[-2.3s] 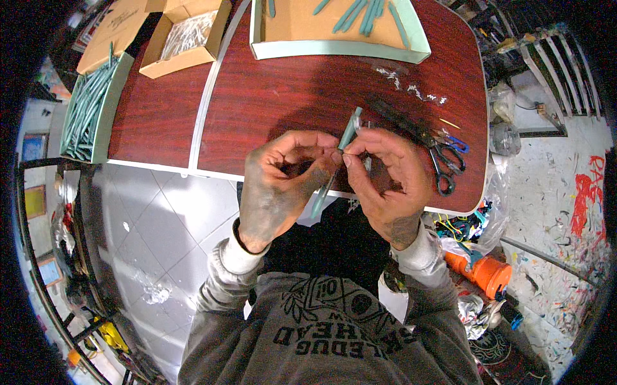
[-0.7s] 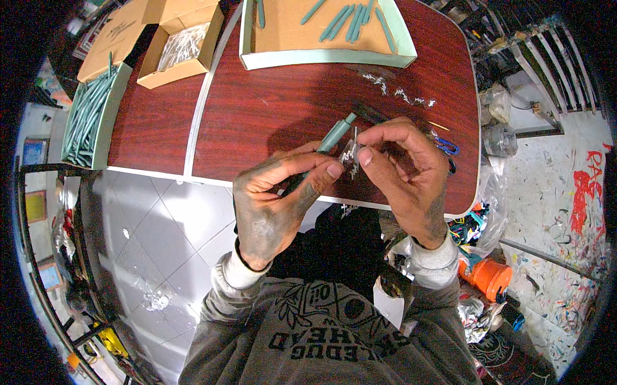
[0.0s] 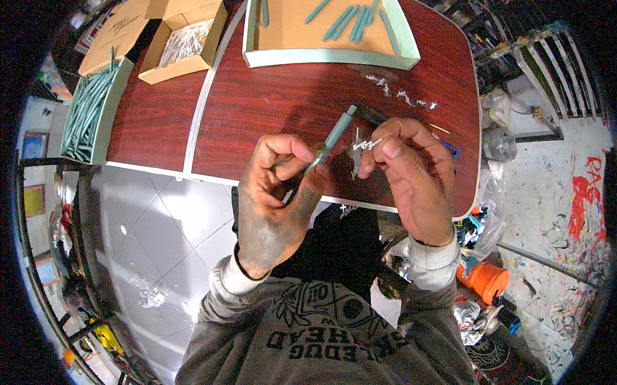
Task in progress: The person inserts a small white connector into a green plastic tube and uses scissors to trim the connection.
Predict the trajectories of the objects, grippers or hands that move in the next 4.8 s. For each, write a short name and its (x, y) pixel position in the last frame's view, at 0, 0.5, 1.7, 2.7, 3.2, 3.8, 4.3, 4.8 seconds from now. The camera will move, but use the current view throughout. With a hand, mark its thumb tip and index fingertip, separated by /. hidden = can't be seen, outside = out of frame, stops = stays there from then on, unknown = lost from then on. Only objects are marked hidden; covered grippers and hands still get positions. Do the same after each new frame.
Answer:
green plastic pen: (321, 156) (326, 163) (326, 162) (329, 164) (330, 164) (330, 163) (337, 169) (341, 168)
clear sticker with white lettering: (366, 145) (353, 146) (363, 140) (349, 152) (347, 153) (346, 153) hidden hidden
left hand: (321, 173)/(306, 142) (320, 174)/(326, 139) (334, 168)/(330, 144) (330, 170)/(326, 149) (327, 167)/(323, 146) (325, 171)/(320, 152) (327, 181)/(325, 163) (339, 177)/(333, 144)
right hand: (386, 143)/(377, 141) (372, 141)/(361, 141) (379, 140)/(377, 135) (357, 148)/(362, 147) (358, 149)/(363, 148) (358, 154)/(366, 146) (346, 167)/(360, 142) (350, 164)/(362, 139)

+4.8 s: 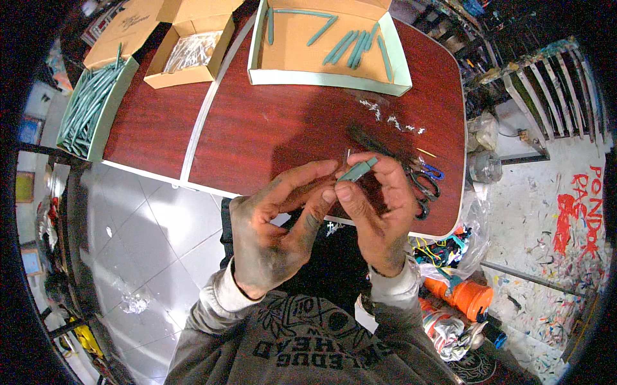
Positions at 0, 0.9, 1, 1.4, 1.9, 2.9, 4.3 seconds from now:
green plastic pen: (335, 187) (341, 187) (340, 187) (341, 189) (333, 186) (298, 170) (345, 234)
clear sticker with white lettering: hidden (355, 167) (355, 167) (354, 175) (346, 170) (297, 140) (346, 210)
left hand: (332, 194)/(328, 165) (333, 207)/(317, 152) (336, 209)/(318, 157) (335, 209)/(320, 161) (323, 221)/(311, 172) (285, 158)/(293, 140) (337, 243)/(337, 195)
right hand: (343, 184)/(354, 161) (355, 194)/(373, 172) (359, 194)/(369, 183) (345, 201)/(354, 191) (334, 221)/(337, 203) (317, 245)/(306, 232) (342, 280)/(324, 281)

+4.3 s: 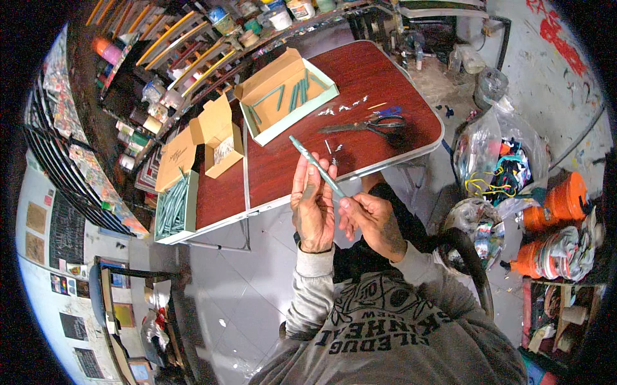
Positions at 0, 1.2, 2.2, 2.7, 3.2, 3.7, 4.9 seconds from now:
green plastic pen: (319, 168) (365, 175) (370, 161) (344, 144) (361, 150) (355, 148) (357, 154)
clear sticker with white lettering: (306, 154) (366, 163) hidden hidden hidden hidden (359, 143)
left hand: (311, 172)/(304, 154) (356, 175)/(361, 158) (364, 167)/(362, 159) (340, 155)/(346, 148) (360, 158)/(360, 150) (349, 154)/(354, 151) (351, 156)/(350, 149)
right hand: (344, 202)/(342, 215) (487, 220)/(492, 219) (368, 147)/(377, 135) (346, 135)/(349, 126) (364, 144)/(367, 137) (358, 139)/(364, 128) (362, 139)/(367, 128)

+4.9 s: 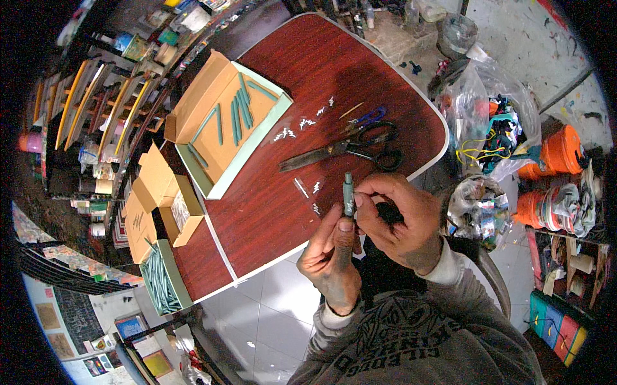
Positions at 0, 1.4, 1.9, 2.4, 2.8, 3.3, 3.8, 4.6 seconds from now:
green plastic pen: (349, 214) (348, 206) (350, 206) (351, 206) (349, 208) (306, 201) (145, 283) hidden
clear sticker with white lettering: (350, 205) (348, 190) (351, 195) (352, 196) hidden hidden hidden hidden
left hand: (343, 223)/(335, 204) (344, 217)/(336, 201) (345, 217)/(337, 200) (345, 214)/(338, 200) (335, 206)/(335, 190) (301, 206)/(302, 185) (148, 287)/(138, 282) (154, 271)/(149, 269)
right hand: (356, 206)/(360, 189) (358, 198)/(360, 183) (359, 197)/(355, 179) (361, 206)/(361, 200) (358, 225)/(348, 215) (481, 192)/(486, 189) (487, 157)/(488, 146) (493, 137)/(496, 124)

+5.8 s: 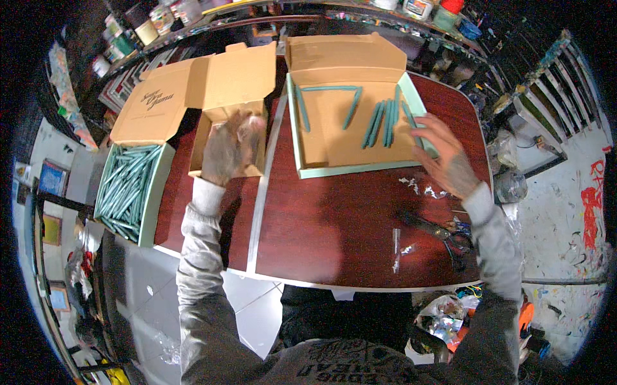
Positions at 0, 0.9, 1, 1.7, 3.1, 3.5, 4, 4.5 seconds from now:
green plastic pen: (352, 108) (348, 122) (350, 118) (314, 210) (280, 255) (266, 277) (243, 278) (209, 214)
clear sticker strip with white lettering: hidden hidden hidden hidden hidden hidden (223, 110) (235, 209)
left hand: (251, 129)/(245, 115) (337, 170)/(338, 141) (338, 167)/(337, 136) (286, 197)/(295, 184) (280, 255)/(295, 246) (282, 276)/(290, 266) (252, 277)/(265, 270) (231, 211)/(230, 196)
right hand: (423, 151)/(420, 141) (361, 126)/(353, 114) (362, 123)/(356, 111) (343, 226)/(340, 215) (267, 162)/(268, 155) (249, 155)/(248, 146) (230, 123)/(234, 122) (243, 210)/(246, 211)

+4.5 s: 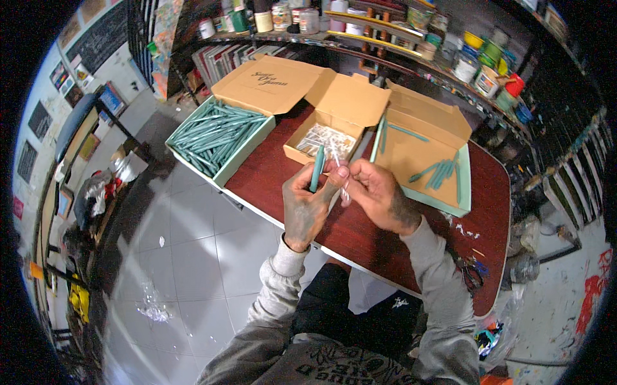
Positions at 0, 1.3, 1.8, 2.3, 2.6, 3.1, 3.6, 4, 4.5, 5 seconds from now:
green plastic pen: (317, 171) (388, 202) (401, 254) (391, 252) (380, 241) (380, 259) (390, 294) (397, 306) (390, 306) (391, 304)
clear sticker strip with white lettering: (339, 175) (424, 243) (430, 261) (426, 260) (418, 255) (409, 269) (418, 287) (415, 292) (407, 301) (407, 298)
left hand: (342, 173)/(339, 166) (406, 202)/(399, 202) (427, 264)/(420, 259) (415, 259)/(407, 256) (406, 240)/(401, 244) (406, 254)/(404, 252) (410, 293)/(410, 286) (405, 299)/(411, 292) (400, 299)/(402, 297) (406, 300)/(404, 294)
right hand: (345, 178)/(344, 181) (434, 262)/(437, 256) (442, 262)/(436, 261) (443, 262)/(435, 256) (437, 276)/(431, 274) (411, 303)/(411, 298) (428, 291)/(420, 286) (417, 300)/(417, 292) (415, 305)/(413, 296) (412, 300)/(411, 294)

